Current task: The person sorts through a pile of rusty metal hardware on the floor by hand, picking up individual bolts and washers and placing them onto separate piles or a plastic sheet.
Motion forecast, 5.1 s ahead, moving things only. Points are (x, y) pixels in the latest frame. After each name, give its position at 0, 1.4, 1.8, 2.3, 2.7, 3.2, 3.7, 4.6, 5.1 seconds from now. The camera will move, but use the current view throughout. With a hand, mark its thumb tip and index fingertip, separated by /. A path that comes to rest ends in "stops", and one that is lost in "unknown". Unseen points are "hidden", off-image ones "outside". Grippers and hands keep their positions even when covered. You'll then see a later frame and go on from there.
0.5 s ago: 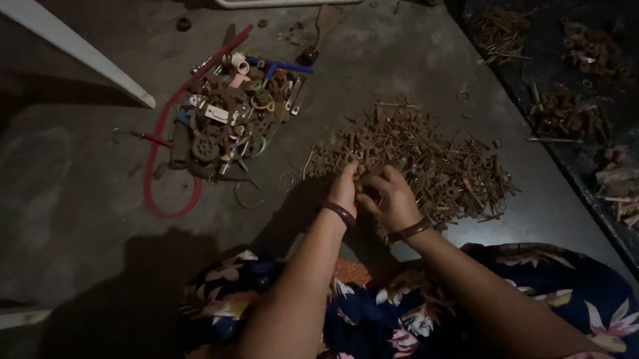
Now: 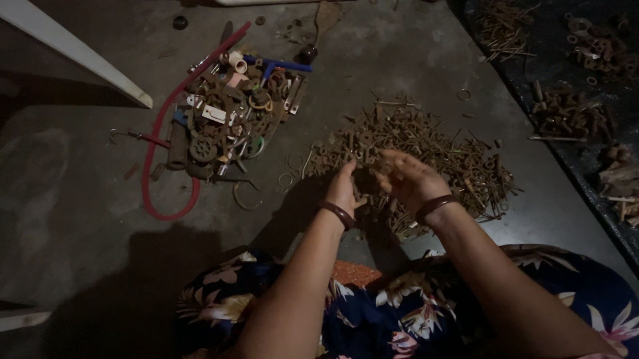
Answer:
bunch of rusty bolts: (361, 182) (361, 179) (362, 179) (363, 181) (359, 185) (374, 177) (389, 173) (574, 124) (603, 104)
small rusty bolt: hidden (416, 166) (411, 166) (439, 153) (398, 173) hidden hidden hidden hidden
left hand: (351, 160)/(357, 163) (351, 159)/(368, 168) (351, 160)/(369, 171) (353, 159)/(366, 164) (349, 159)/(361, 163) (366, 158)/(375, 162) (376, 154)/(376, 149) (376, 159)/(373, 138) (381, 153)/(377, 137)
right hand: (398, 159)/(384, 155) (410, 170)/(415, 157) (408, 167)/(412, 159) (418, 153)/(424, 134) (391, 173)/(389, 156) (371, 187)/(374, 162) (388, 178)/(384, 161) (593, 117)/(592, 119) (633, 92)/(634, 87)

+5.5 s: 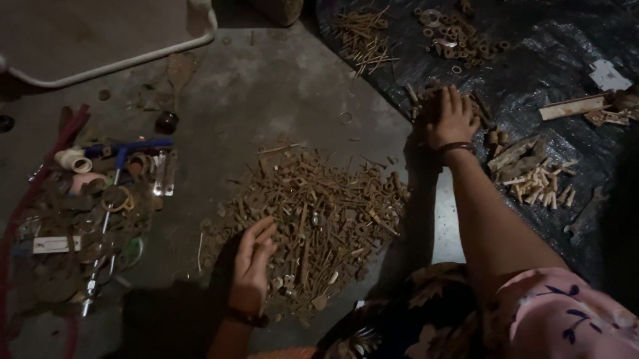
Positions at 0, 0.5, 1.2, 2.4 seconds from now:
left hand: (266, 238)/(268, 218) (267, 238)/(272, 221) (269, 236)/(275, 221) (254, 235)/(255, 231)
right hand: (430, 125)/(448, 87) (431, 138)/(431, 133) (442, 110)/(458, 87) (316, 265)/(288, 242)

